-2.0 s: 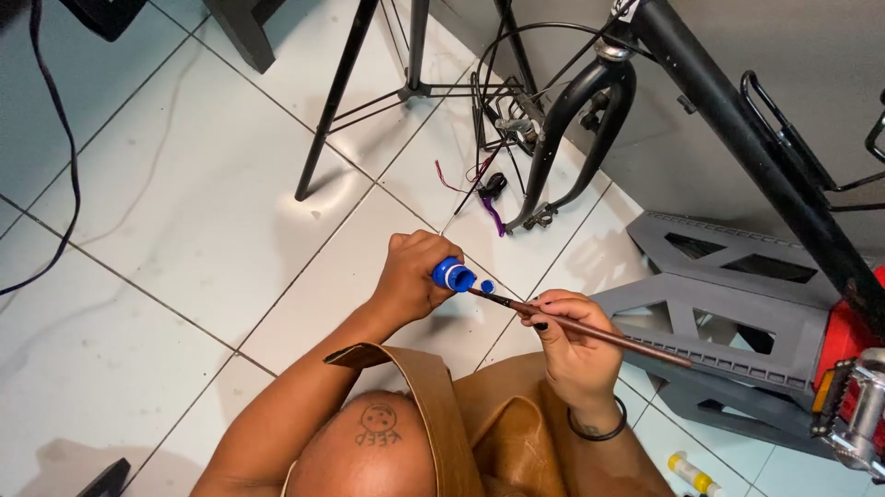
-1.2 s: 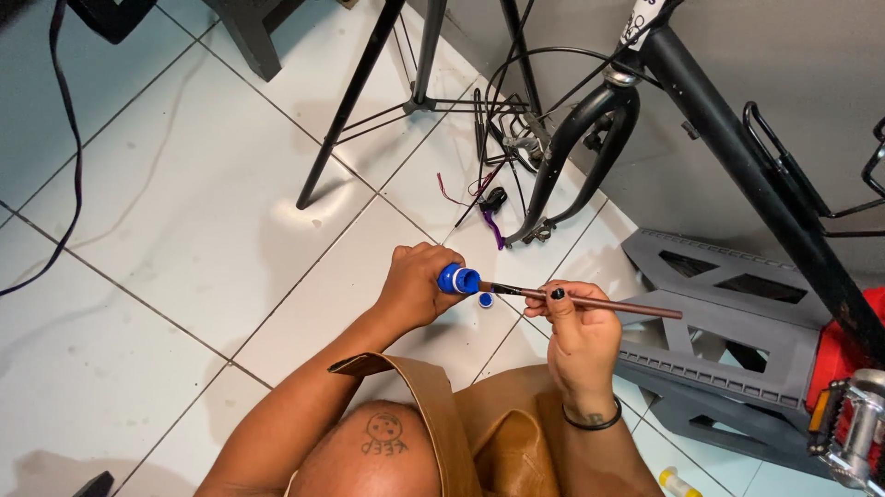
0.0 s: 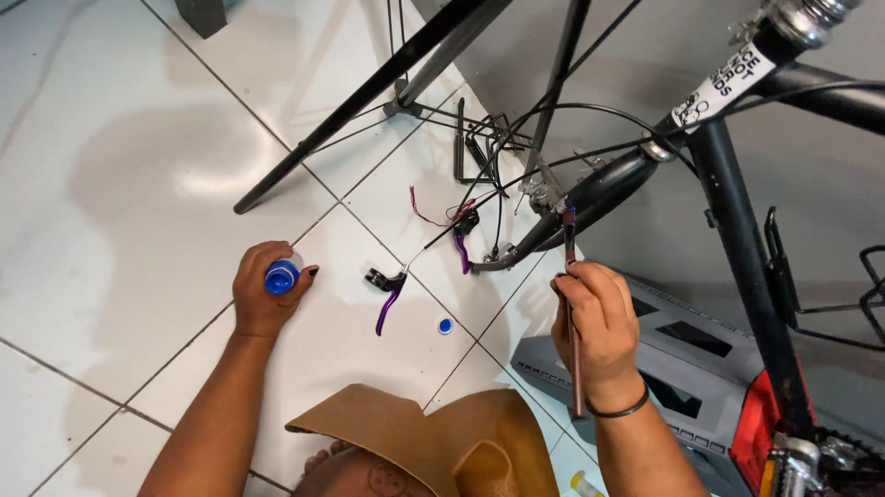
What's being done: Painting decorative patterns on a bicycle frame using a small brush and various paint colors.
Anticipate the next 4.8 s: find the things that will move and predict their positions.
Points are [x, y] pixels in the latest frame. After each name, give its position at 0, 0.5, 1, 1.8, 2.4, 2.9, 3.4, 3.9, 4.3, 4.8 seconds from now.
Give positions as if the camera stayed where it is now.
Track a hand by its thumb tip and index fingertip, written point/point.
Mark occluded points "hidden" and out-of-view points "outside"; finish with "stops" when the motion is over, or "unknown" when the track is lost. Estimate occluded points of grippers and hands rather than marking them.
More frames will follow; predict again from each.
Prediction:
brown-handled paintbrush: [574, 315] [558, 295] [558, 288] [548, 289] [546, 285] [562, 292] [567, 300] [564, 290] [555, 290] [552, 299]
right hand: [560, 276]/[558, 277] [565, 268]/[545, 267] [572, 264]/[546, 255] [564, 268]/[538, 256] [564, 263]/[539, 251] [569, 268]/[552, 264] [572, 275]/[554, 275] [576, 266]/[552, 261] [572, 265]/[545, 254] [556, 274]/[542, 271]

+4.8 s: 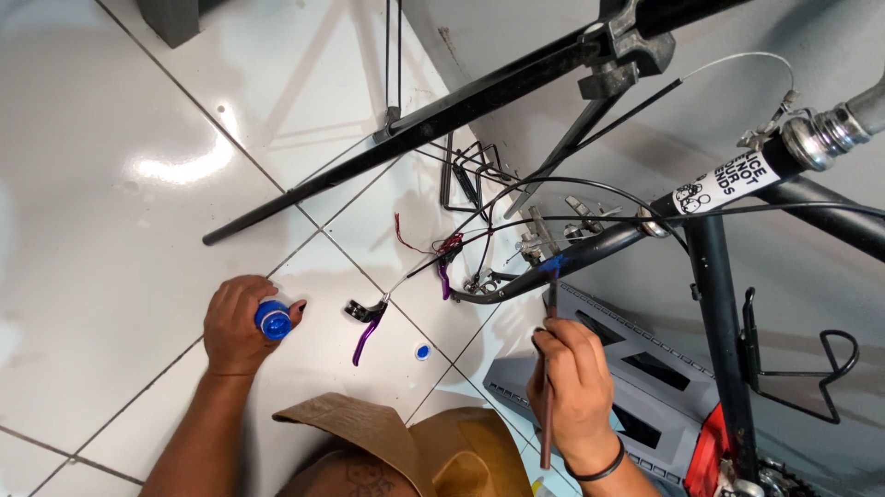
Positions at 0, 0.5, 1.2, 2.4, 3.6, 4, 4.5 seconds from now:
brown-handled paintbrush: [549, 369] [552, 373] [561, 380] [691, 382] [713, 460] [675, 491] [678, 486]
blue paint bottle: [272, 318] [272, 317] [269, 310] [285, 316] [315, 318] [332, 318] [339, 322]
left hand: [303, 301]/[273, 291] [302, 301]/[273, 290] [301, 301]/[267, 290] [321, 312]/[295, 302] [354, 312]/[333, 293] [366, 321]/[349, 300] [371, 322]/[358, 301]
right hand: [554, 344]/[539, 338] [552, 353]/[540, 347] [557, 365]/[551, 358] [703, 357]/[692, 350] [712, 440]/[720, 432] [683, 478]/[684, 461] [687, 471]/[692, 452]

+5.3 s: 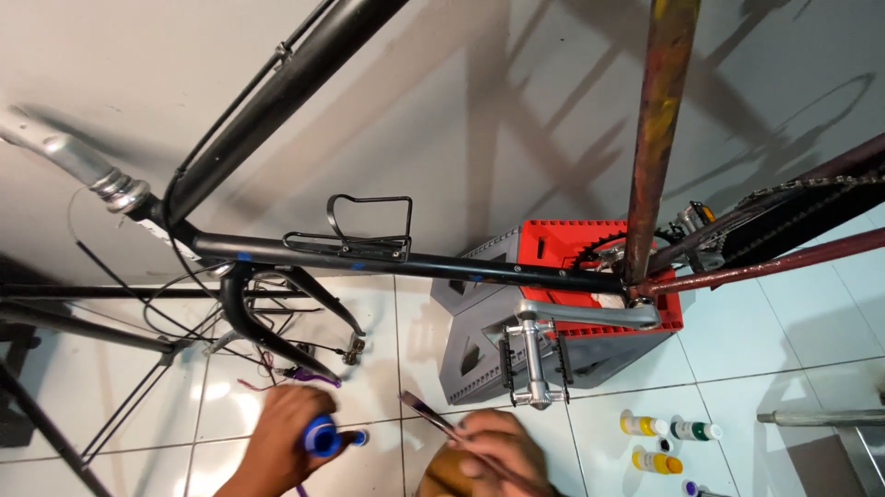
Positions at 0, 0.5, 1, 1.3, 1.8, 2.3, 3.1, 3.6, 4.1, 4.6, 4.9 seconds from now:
brown-handled paintbrush: [473, 447] [592, 453] [565, 480] [618, 389] [440, 247] [337, 208] [312, 225] [371, 205] [380, 194] [462, 169] [401, 184]
blue paint bottle: [319, 435] [410, 431] [419, 438] [415, 420] [288, 407] [242, 407] [239, 401] [247, 393] [267, 383] [276, 374] [283, 367]
left hand: [351, 446]/[337, 412] [435, 444]/[410, 408] [445, 447]/[409, 422] [444, 436]/[410, 404] [331, 395]/[302, 388] [278, 387]/[247, 392] [273, 381]/[244, 387] [280, 374]/[255, 377] [298, 366]/[272, 369] [310, 361]/[283, 364] [320, 352]/[293, 355]
right hand: [466, 466]/[462, 444] [538, 459]/[530, 444] [483, 486]/[486, 458] [575, 389]/[562, 381] [413, 237]/[408, 235] [295, 191]/[310, 183] [264, 199]/[282, 193] [328, 175]/[347, 173] [328, 148]/[349, 141] [410, 125]/[409, 113] [370, 124]/[350, 132]

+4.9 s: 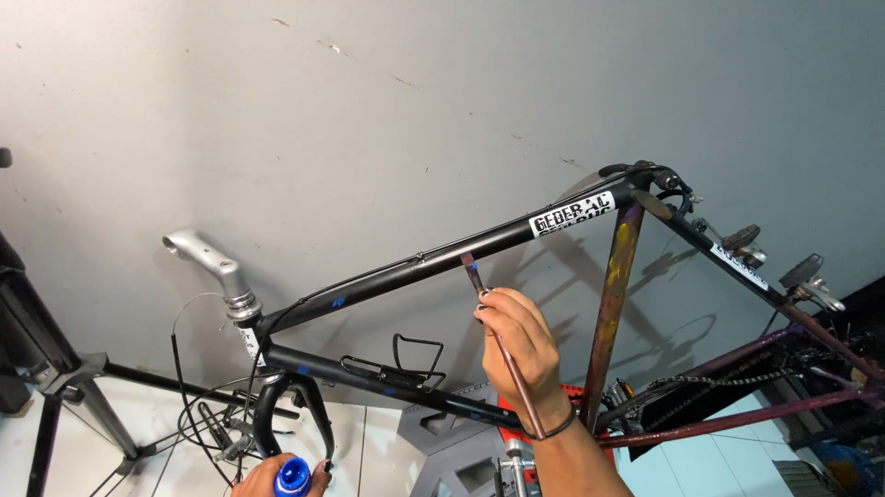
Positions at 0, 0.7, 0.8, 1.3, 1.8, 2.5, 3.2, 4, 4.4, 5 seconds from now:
brown-handled paintbrush: [502, 345] [511, 340] [507, 333] [558, 433] outside outside [569, 455] [658, 479] outside outside
blue paint bottle: [292, 478] [301, 476] [301, 474] [312, 476] outside outside outside outside outside outside
left hand: [331, 466]/[301, 466] [338, 465]/[308, 462] [338, 463]/[308, 464] [345, 467]/[319, 464] outside outside outside outside outside outside
right hand: [488, 310]/[480, 313] [494, 306]/[488, 310] [492, 305]/[483, 308] [514, 426]/[518, 418] outside outside [552, 448]/[549, 442] [625, 476]/[624, 467] outside outside

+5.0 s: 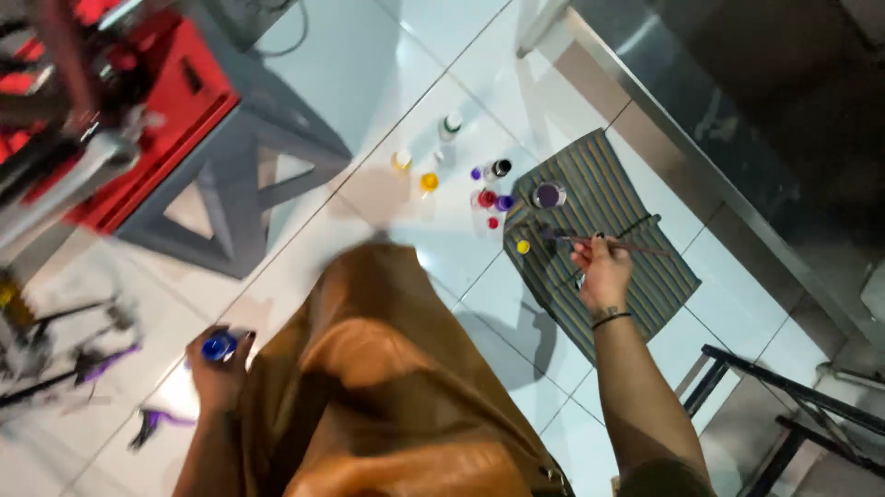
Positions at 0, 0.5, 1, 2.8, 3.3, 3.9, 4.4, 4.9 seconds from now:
brown-handled paintbrush: [608, 243] [607, 227] [573, 200] [543, 276] [561, 281] [587, 275] [558, 225] [561, 190]
blue paint bottle: [219, 347] [240, 311] [248, 299] stops
left hand: [249, 336]/[223, 327] [265, 295]/[248, 293] [272, 286]/[250, 285] unknown
right hand: [597, 234]/[594, 239] [596, 218]/[598, 220] [561, 199]/[559, 200] [545, 283]/[540, 277] [557, 273]/[553, 275] [576, 272]/[571, 272] [553, 220]/[554, 221] [543, 186]/[543, 187]

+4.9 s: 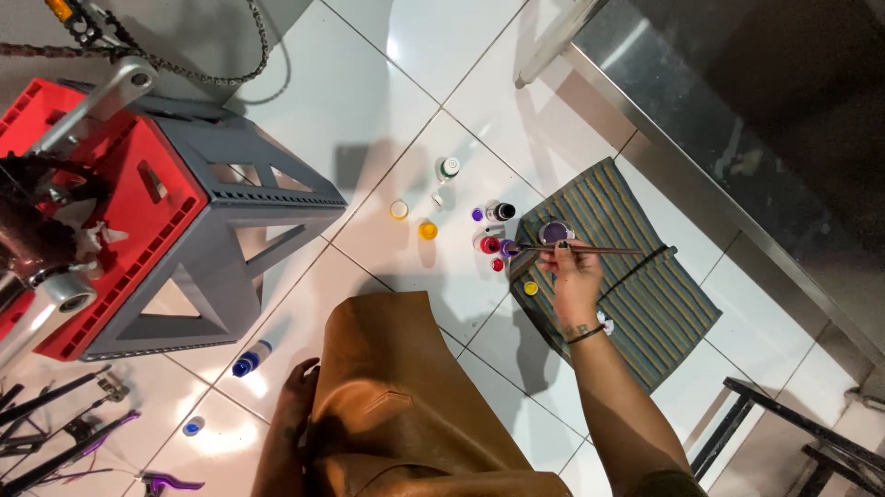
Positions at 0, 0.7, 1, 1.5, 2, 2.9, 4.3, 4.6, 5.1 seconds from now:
brown-handled paintbrush: [578, 250] [537, 247] [522, 247] [547, 246] [532, 241] [530, 246] outside outside outside
left hand: [319, 368]/[319, 360] [317, 356]/[316, 345] [315, 362]/[314, 351] [313, 363]/[312, 353] [311, 369]/[309, 359] [307, 373]/[306, 362] outside outside outside
right hand: [557, 245]/[558, 245] [519, 248]/[519, 244] [501, 247]/[504, 245] [530, 247]/[530, 243] [519, 245]/[519, 241] [513, 249]/[514, 244] outside outside outside

